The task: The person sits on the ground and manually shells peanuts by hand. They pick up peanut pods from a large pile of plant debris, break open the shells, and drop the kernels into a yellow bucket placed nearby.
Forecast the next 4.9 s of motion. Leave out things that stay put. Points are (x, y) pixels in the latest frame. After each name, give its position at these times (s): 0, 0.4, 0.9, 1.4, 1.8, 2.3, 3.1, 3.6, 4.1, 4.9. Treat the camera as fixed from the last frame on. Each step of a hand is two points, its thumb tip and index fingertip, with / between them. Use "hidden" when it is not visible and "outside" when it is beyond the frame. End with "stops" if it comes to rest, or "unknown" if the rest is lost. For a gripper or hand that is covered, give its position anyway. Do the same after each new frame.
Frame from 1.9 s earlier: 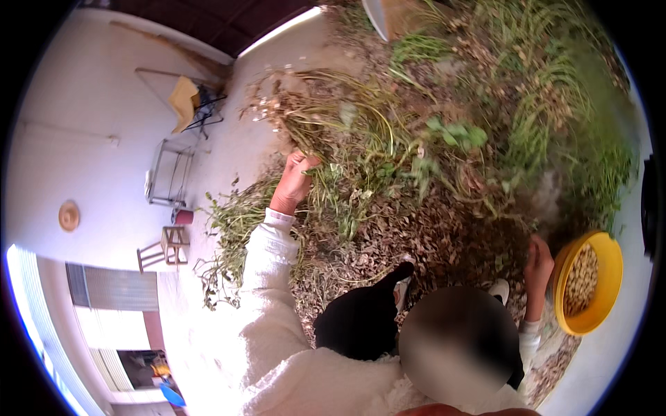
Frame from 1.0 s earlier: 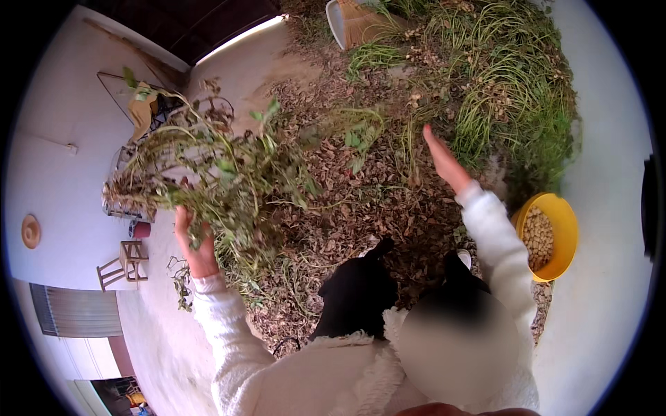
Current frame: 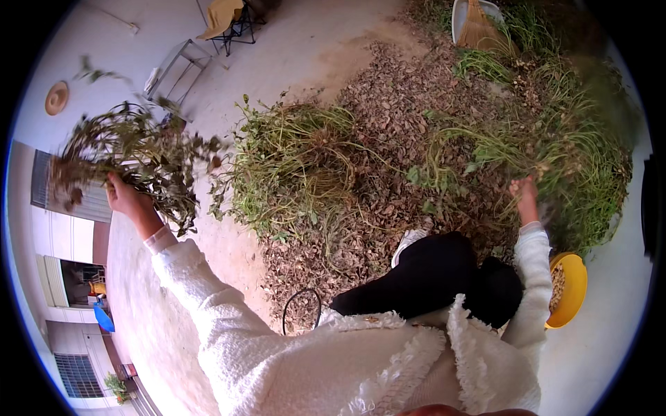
bunch of leafy peanut vines: (135, 161) (277, 149) (307, 151) stops
leafy peanut plant with pods: (479, 154) (474, 171) (499, 172) (504, 190) (495, 189) (496, 189) (496, 184) (492, 191) (486, 188) (486, 194)
left hand: (112, 173)/(112, 168) (282, 184)/(272, 160) (476, 168)/(479, 148) (519, 179)/(516, 180) (511, 170)/(513, 178) (511, 172)/(510, 180) (512, 173)/(504, 183) (507, 188)/(499, 196) (499, 177)/(499, 180) (507, 179)/(504, 188)
right hand: (527, 172)/(520, 178) (520, 187)/(509, 196) (508, 200)/(512, 200) (515, 210)/(503, 209) (493, 200)/(493, 197) (498, 201)/(500, 203) (520, 201)/(517, 204) (511, 190)/(506, 190) (507, 196)/(506, 201) (513, 175)/(503, 175)

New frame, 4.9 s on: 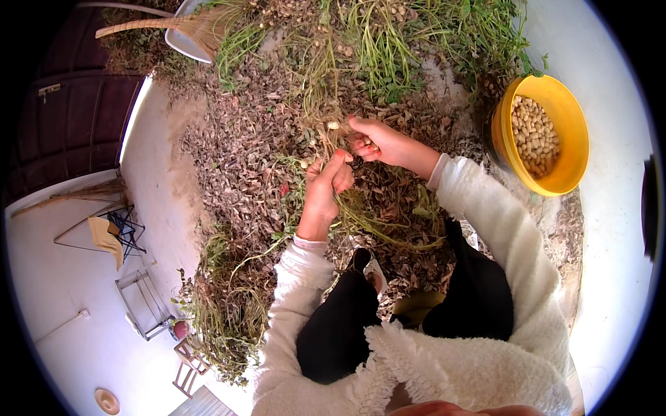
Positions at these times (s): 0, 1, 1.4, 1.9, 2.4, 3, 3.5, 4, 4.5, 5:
leafy peanut plant with pods: (341, 192) (335, 195) (324, 185) (298, 195) (295, 197) (297, 202) (293, 197) (284, 205) (292, 203) (256, 214)
left hand: (338, 151)/(347, 161) (330, 146)/(330, 164) (349, 143)/(355, 169) (357, 150)/(347, 160) (359, 159)/(352, 160) (357, 163)/(355, 163) (354, 163)/(354, 164) (349, 158)/(341, 164) (359, 158)/(349, 164) (325, 170)/(311, 174)
right hand: (348, 119)/(340, 134) (379, 158)/(384, 165) (356, 117)/(357, 130) (403, 122)/(406, 126) (364, 144)/(377, 142) (393, 125)/(388, 134) (363, 133)/(377, 129) (402, 134)/(407, 157) (365, 168)/(382, 170) (550, 120)/(551, 120)

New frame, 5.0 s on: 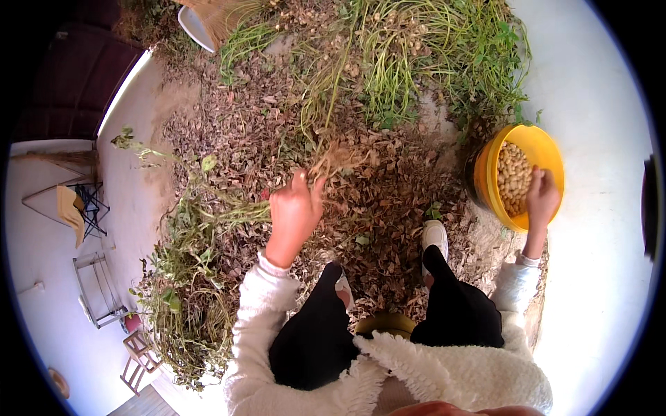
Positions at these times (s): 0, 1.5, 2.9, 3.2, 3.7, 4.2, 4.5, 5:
peanut plant with long curved stems: hidden (360, 166) (380, 213) (381, 215) (386, 215) (380, 215) (373, 209) (377, 215)
left hand: (322, 180)/(307, 181) (369, 168)/(333, 118) (381, 200)/(376, 187) (389, 206)/(378, 203) (402, 211)/(391, 211) (399, 216)/(391, 214) (389, 214)/(383, 209) (398, 230)/(394, 226)
right hand: (534, 168)/(535, 168) (356, 200)/(363, 199) (390, 192)/(398, 184) (396, 193)/(407, 193) (413, 181)/(417, 190) (463, 167)/(460, 173) (538, 155)/(545, 151) (410, 218)/(409, 216)

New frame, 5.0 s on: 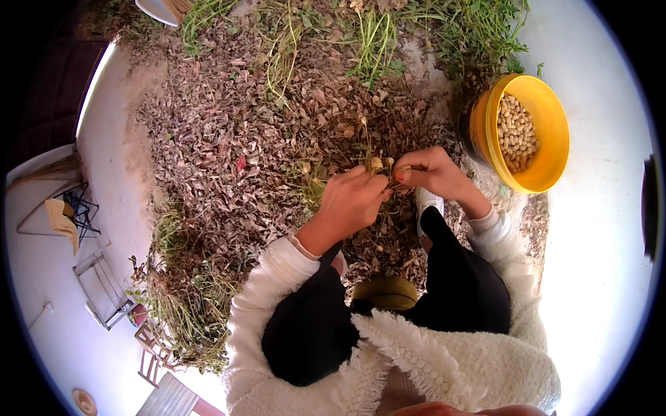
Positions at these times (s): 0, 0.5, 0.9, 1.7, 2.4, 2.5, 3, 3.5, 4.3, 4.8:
peanut plant with long curved stems: (359, 177) (340, 184) (343, 180) (346, 180) (339, 173) (339, 177) (342, 167) (346, 169) (344, 173) (340, 177)
left hand: (384, 192)/(379, 188) (377, 197)/(371, 196) (377, 198)/(374, 197) (374, 207)/(381, 201) (376, 206)/(383, 200) (377, 209)/(383, 204) (368, 201)/(376, 183) (367, 201)/(375, 169) (378, 202)/(389, 189) (384, 220)/(395, 212)
right hand: (397, 178)/(396, 175) (435, 141)/(431, 146) (391, 177)/(391, 183) (380, 169)/(385, 180) (376, 169)/(381, 173) (378, 167)/(383, 170) (528, 113)/(526, 113) (372, 174)/(369, 196) (389, 164)/(393, 183) (400, 113)/(394, 128)

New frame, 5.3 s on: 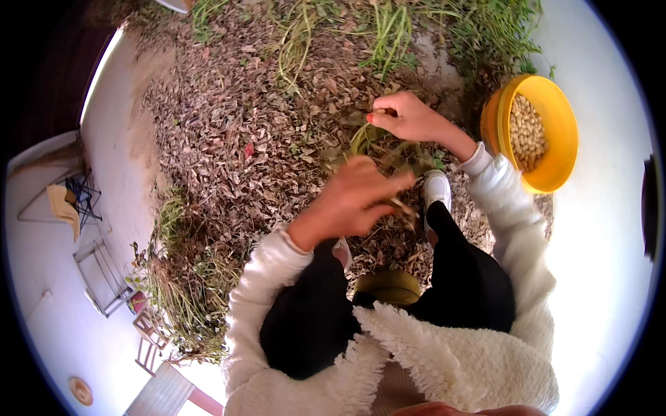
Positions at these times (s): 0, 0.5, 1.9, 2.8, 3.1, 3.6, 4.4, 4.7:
peanut plant with long curved stems: (380, 161) (344, 155) (356, 189) (198, 293) (209, 273) hidden hidden hidden
peanut plant with dense pod cluster: hidden (391, 27) (391, 27) (391, 27) (391, 27) (365, 38) (388, 169) (367, 176)
left hand: (385, 207)/(395, 187) (300, 108)/(313, 102) (353, 178)/(361, 148) (169, 296)/(151, 291) (205, 294)/(183, 292) (201, 273)/(187, 255) (360, 132)/(359, 123) (337, 127)/(345, 130)
right hand: (367, 121)/(379, 127) (373, 103)/(391, 125) (375, 188)/(385, 185) (508, 98)/(512, 84) (397, 29)/(425, 17) (370, 47)/(366, 55) (351, 175)/(358, 178) (378, 166)/(376, 168)

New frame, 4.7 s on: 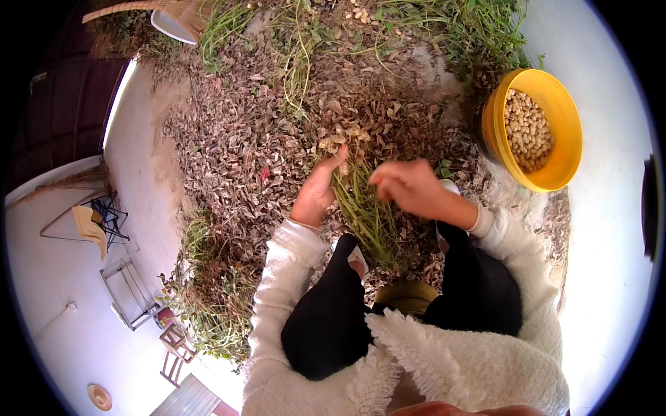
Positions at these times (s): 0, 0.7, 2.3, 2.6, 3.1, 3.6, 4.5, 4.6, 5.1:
peanut plant with dense pod cluster: (356, 192) (356, 183) (353, 183) (353, 185) (348, 182) (353, 186) (344, 181) (340, 183) (338, 191)
left hand: (343, 146)/(353, 149) (362, 149)/(363, 151) (373, 190)/(383, 173) (377, 196)/(386, 178) (367, 200)/(379, 179) (379, 196)/(385, 175) (360, 187)/(362, 162) (360, 187)/(364, 163) (365, 190)/(368, 184)
right hand: (380, 181)/(380, 183) (381, 171)/(397, 170) (387, 156)/(392, 164) (390, 154)/(395, 164) (389, 158)/(382, 171) (399, 153)/(401, 151) (389, 176)/(379, 177) (388, 179)/(382, 180) (395, 165)/(394, 161)

